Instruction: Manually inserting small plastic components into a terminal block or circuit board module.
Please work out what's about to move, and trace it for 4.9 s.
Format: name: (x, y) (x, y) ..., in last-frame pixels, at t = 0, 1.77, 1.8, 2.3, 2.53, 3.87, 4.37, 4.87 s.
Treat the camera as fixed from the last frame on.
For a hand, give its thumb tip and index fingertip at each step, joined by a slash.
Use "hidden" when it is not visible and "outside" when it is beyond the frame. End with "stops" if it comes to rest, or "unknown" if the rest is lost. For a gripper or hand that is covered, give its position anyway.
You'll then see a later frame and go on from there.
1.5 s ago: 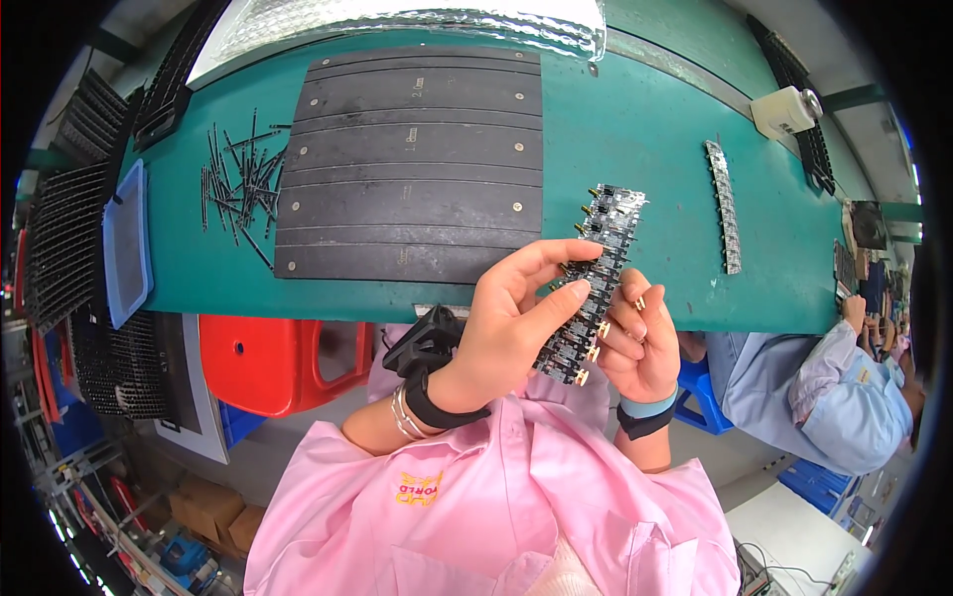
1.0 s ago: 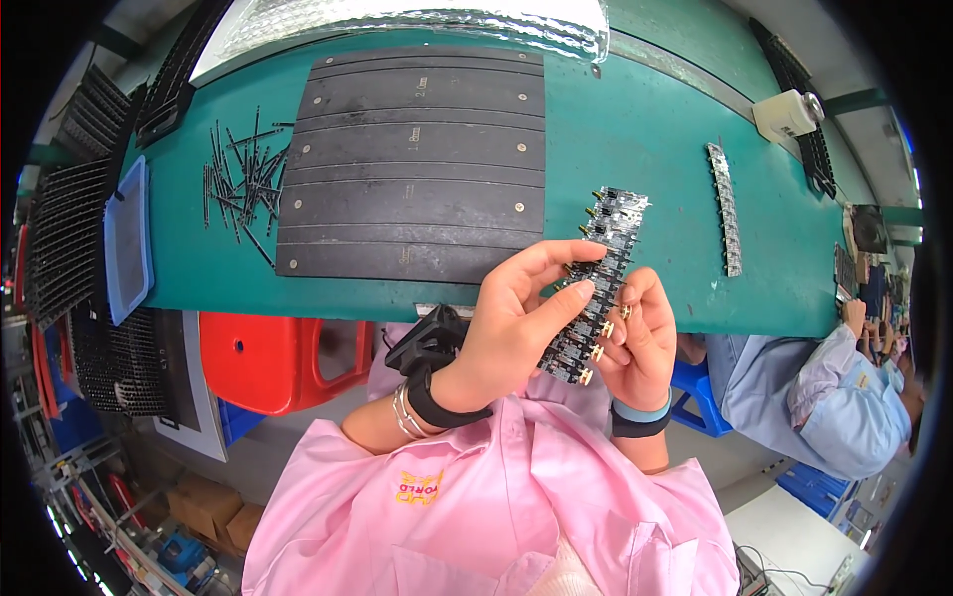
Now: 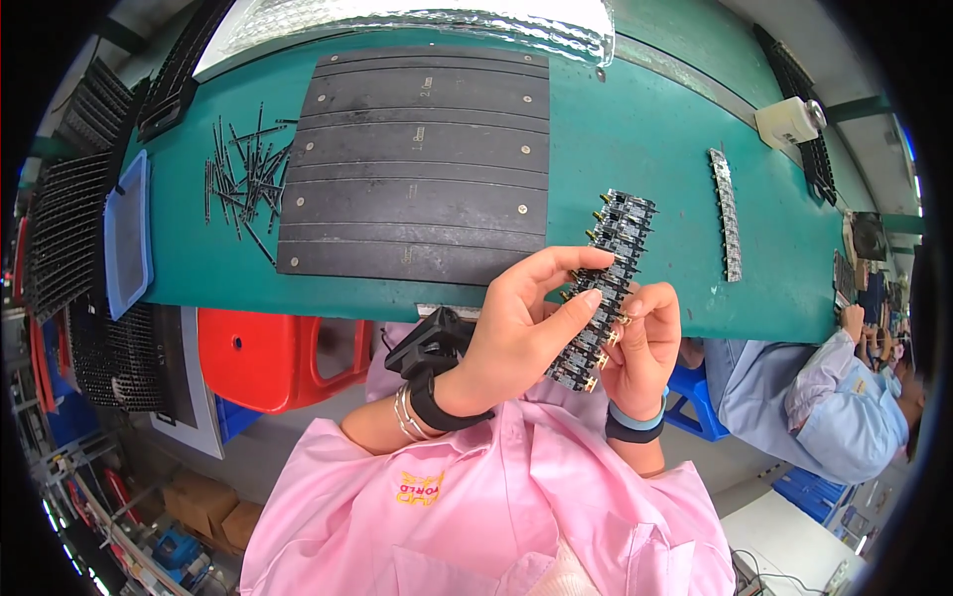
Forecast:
right hand: (636, 317)/(633, 306) (666, 295)/(648, 283) (670, 289)/(648, 280) (675, 285)/(651, 282) (672, 276)/(649, 283) (654, 308)/(654, 298) (660, 309)/(653, 296) (659, 304)/(658, 288)

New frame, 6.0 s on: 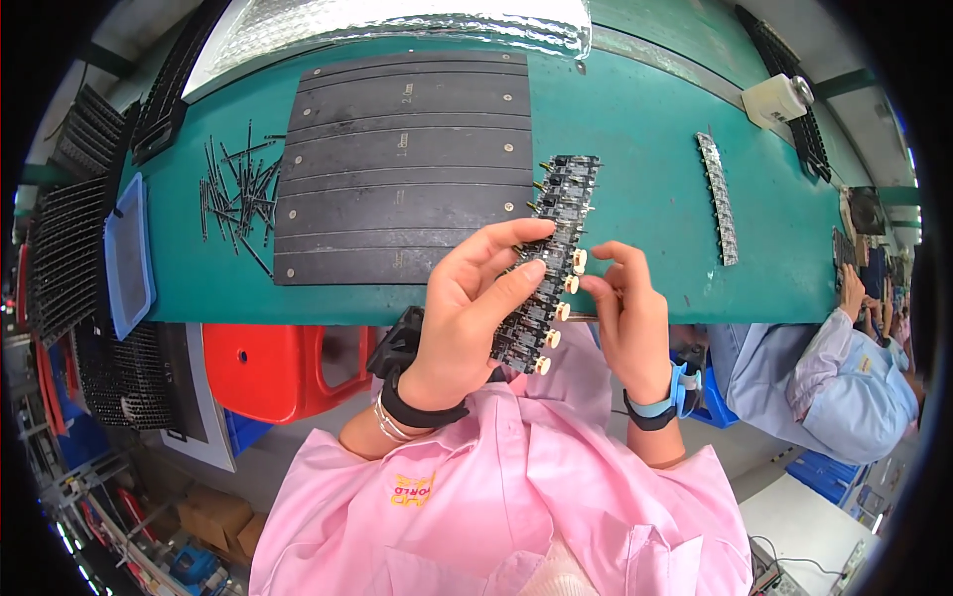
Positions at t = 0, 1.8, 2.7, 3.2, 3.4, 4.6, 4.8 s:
black circuit board strip: (549, 264) hidden (601, 311) (612, 317) (616, 319) (611, 322) hidden
small cream round component: (572, 283) hidden (616, 336) (628, 346) (631, 347) (628, 350) hidden
small cream round component: (579, 261) hidden (630, 314) (642, 323) (644, 327) (642, 329) hidden
small cream round component: hidden (634, 279) (643, 295) (673, 308) (665, 307) (658, 309) (657, 308)
right hand: (600, 268)/(608, 254) (629, 285)/(645, 266) (639, 291)/(652, 290) (666, 308)/(681, 294) (657, 306)/(674, 294) (652, 300)/(665, 299) (645, 301)/(666, 302)

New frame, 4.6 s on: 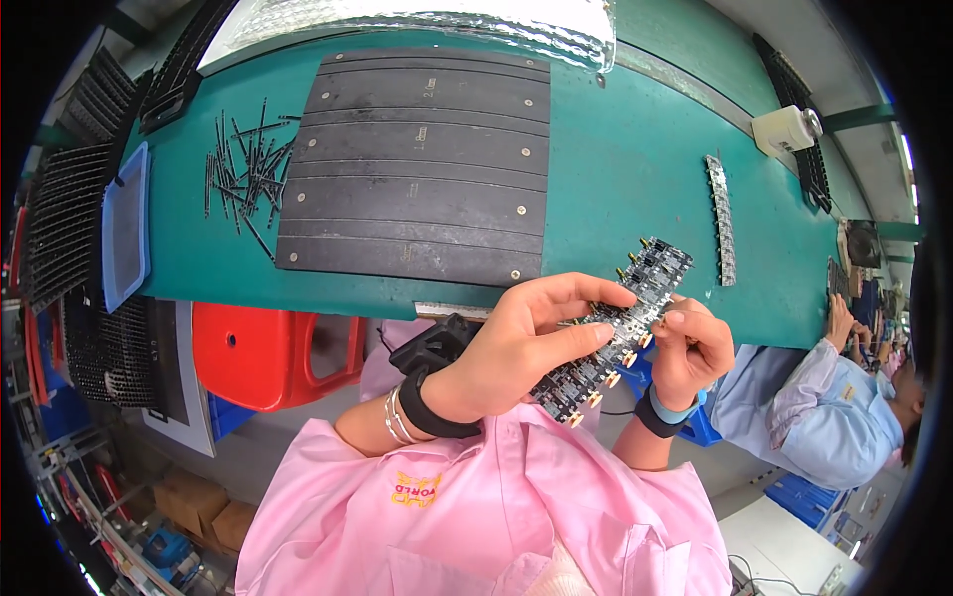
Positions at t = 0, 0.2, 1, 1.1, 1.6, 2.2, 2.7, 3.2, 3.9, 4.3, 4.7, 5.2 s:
small cream round component: (630, 359) hidden hidden hidden (631, 363) (635, 372) (628, 373) (625, 377) (629, 382) (629, 382) (630, 382) (621, 374)
small cream round component: (645, 340) hidden hidden hidden (647, 343) (651, 351) (639, 349) (634, 355) (638, 358) (639, 359) (640, 360) (632, 351)
right hand: (653, 313)/(667, 312) (647, 313)/(668, 316) (656, 320)/(665, 323) (654, 320)/(663, 320) (676, 328)/(691, 313) (673, 326)/(664, 326) (667, 323)/(655, 333) (652, 331)/(646, 346) (661, 332)/(647, 348) (661, 330)/(648, 346) (660, 327)/(647, 338) (696, 308)/(660, 328)

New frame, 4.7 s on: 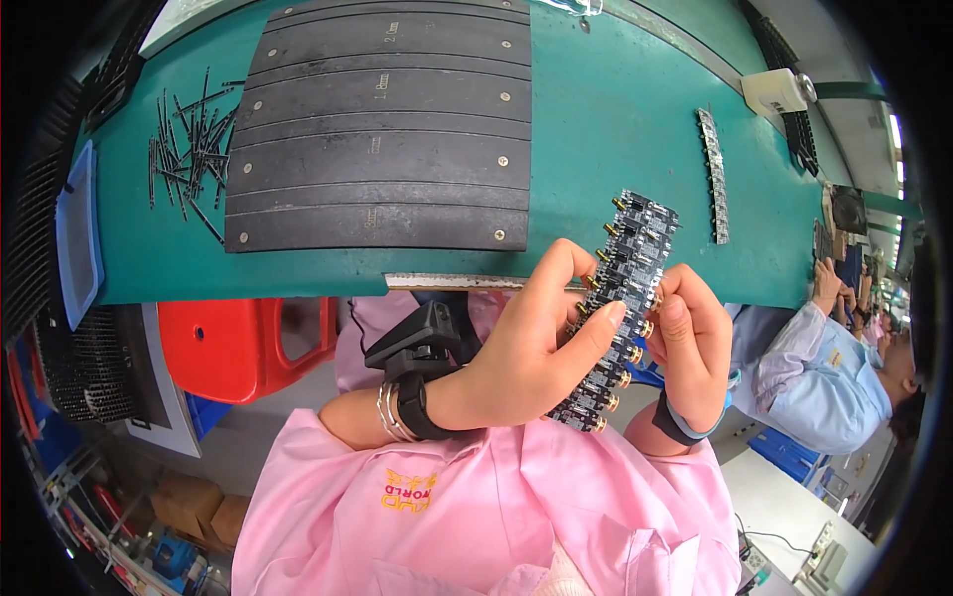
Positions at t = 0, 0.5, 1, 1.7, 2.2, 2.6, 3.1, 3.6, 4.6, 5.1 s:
black circuit board strip: (618, 311) (606, 306) (610, 307) (610, 307) (615, 313) (618, 310) (609, 304) (590, 290) (575, 281) (576, 279)
small cream round component: (636, 355) (627, 347) (629, 346) (630, 348) (634, 353) (637, 350) (631, 345) (612, 326) (598, 318) (601, 315)
small cream round component: (646, 329) (637, 320) (639, 319) (640, 321) (645, 326) (648, 324) (642, 318) (621, 298) (608, 288) (609, 286)
small cream round component: hidden (647, 293) (649, 293) (650, 294) (656, 302) (659, 300) (650, 292) (631, 269) (615, 258) (617, 257)
small cream round component: hidden hidden (681, 273) (675, 275) (671, 277) (669, 275) (660, 266) (637, 243) (623, 230) (624, 230)
left hand: (617, 310)/(596, 289) (600, 295)/(592, 276) (606, 298)/(596, 278) (610, 295)/(593, 276) (615, 305)/(600, 286) (621, 301)/(602, 286) (609, 296)/(593, 277) (583, 275)/(580, 257) (569, 260)/(563, 245) (574, 259)/(569, 245)
right hand: (667, 292)/(650, 304) (705, 273)/(666, 293) (710, 254)/(677, 269) (723, 261)/(690, 267) (701, 268)/(680, 271) (691, 268)/(678, 270) (712, 240)/(692, 247) (666, 190)/(656, 176) (642, 198)/(649, 200) (693, 216)/(683, 211)

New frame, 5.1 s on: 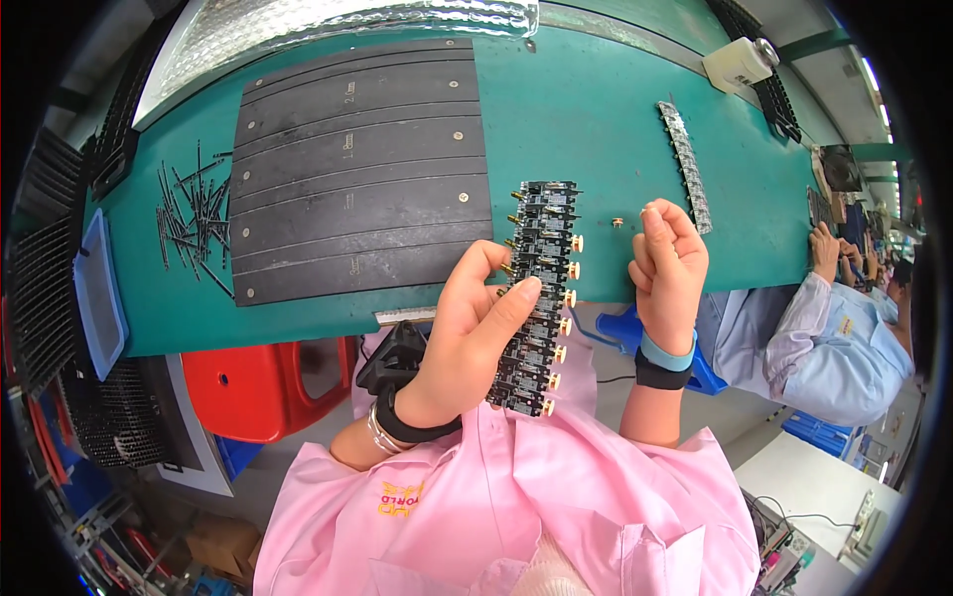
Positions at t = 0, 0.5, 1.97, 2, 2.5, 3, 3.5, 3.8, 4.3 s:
black circuit board strip: (538, 297) (585, 333) (587, 330) (587, 330) (587, 329) (592, 334) (570, 313) (566, 309) (583, 328)
small cream round component: (566, 326) (605, 373) (607, 372) (607, 373) (607, 373) (607, 378) (592, 355) (588, 350) (601, 368)
small cream round component: (570, 298) (615, 347) (616, 347) (616, 347) (616, 347) (617, 355) (601, 330) (597, 324) (610, 344)
small cream round component: (575, 270) (624, 321) (627, 319) (627, 319) (625, 319) (628, 329) (609, 302) (604, 297) (621, 318)
small cream round component: (578, 243) (634, 294) (634, 294) (634, 294) (633, 294) (637, 304) (616, 274) (610, 269) (630, 292)
small cream round component: hidden (654, 273) (647, 268) (646, 268) (642, 269) (645, 278) (622, 247) (618, 242) (637, 267)
left hand: (531, 279)/(529, 266) (579, 325)/(574, 305) (583, 325)/(575, 307) (583, 325)/(575, 307) (582, 330)/(574, 309) (585, 337)/(577, 312) (559, 308)/(553, 288) (557, 305)/(551, 285) (576, 322)/(573, 302)
right hand: (658, 213)/(650, 209) (664, 264)/(653, 258) (666, 261)/(640, 258) (664, 260)/(639, 257) (660, 258)/(641, 264) (657, 263)/(648, 269) (649, 230)/(651, 221) (634, 223)/(629, 214) (676, 237)/(655, 227)

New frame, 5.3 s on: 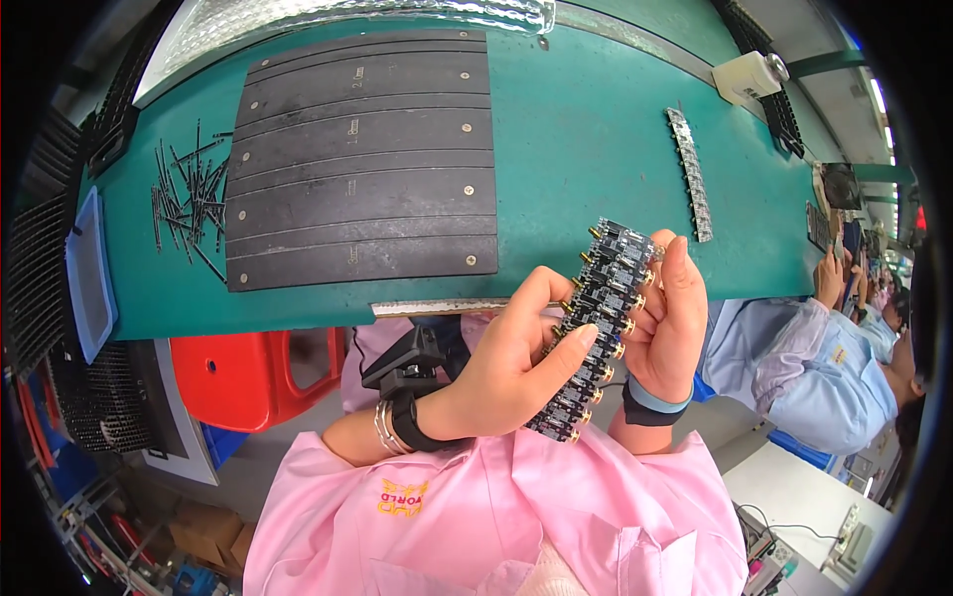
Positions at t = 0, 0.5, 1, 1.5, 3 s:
black circuit board strip: (597, 329) (594, 335) (587, 246) (756, 191) (723, 99)
small cream round component: (609, 374) (604, 380) (632, 283) hidden hidden
small cream round component: (619, 350) (616, 358) (624, 253) hidden hidden
small cream round component: (630, 326) (629, 334) (615, 219) hidden hidden
small cream round component: (640, 301) (639, 311) (604, 187) hidden hidden
small cream round component: (649, 277) (650, 287) (591, 154) hidden hidden
small cream round component: (658, 253) (658, 262) (580, 122) hidden hidden
left hand: (588, 332)/(581, 309) (586, 341)/(579, 317) (584, 256)/(580, 233) (771, 209)/(751, 182) (693, 87)/(684, 79)
right hand: (684, 241)/(652, 255) (679, 251)/(655, 270) (663, 332)/(649, 316) (749, 291)/(746, 282) (752, 122)/(751, 121)

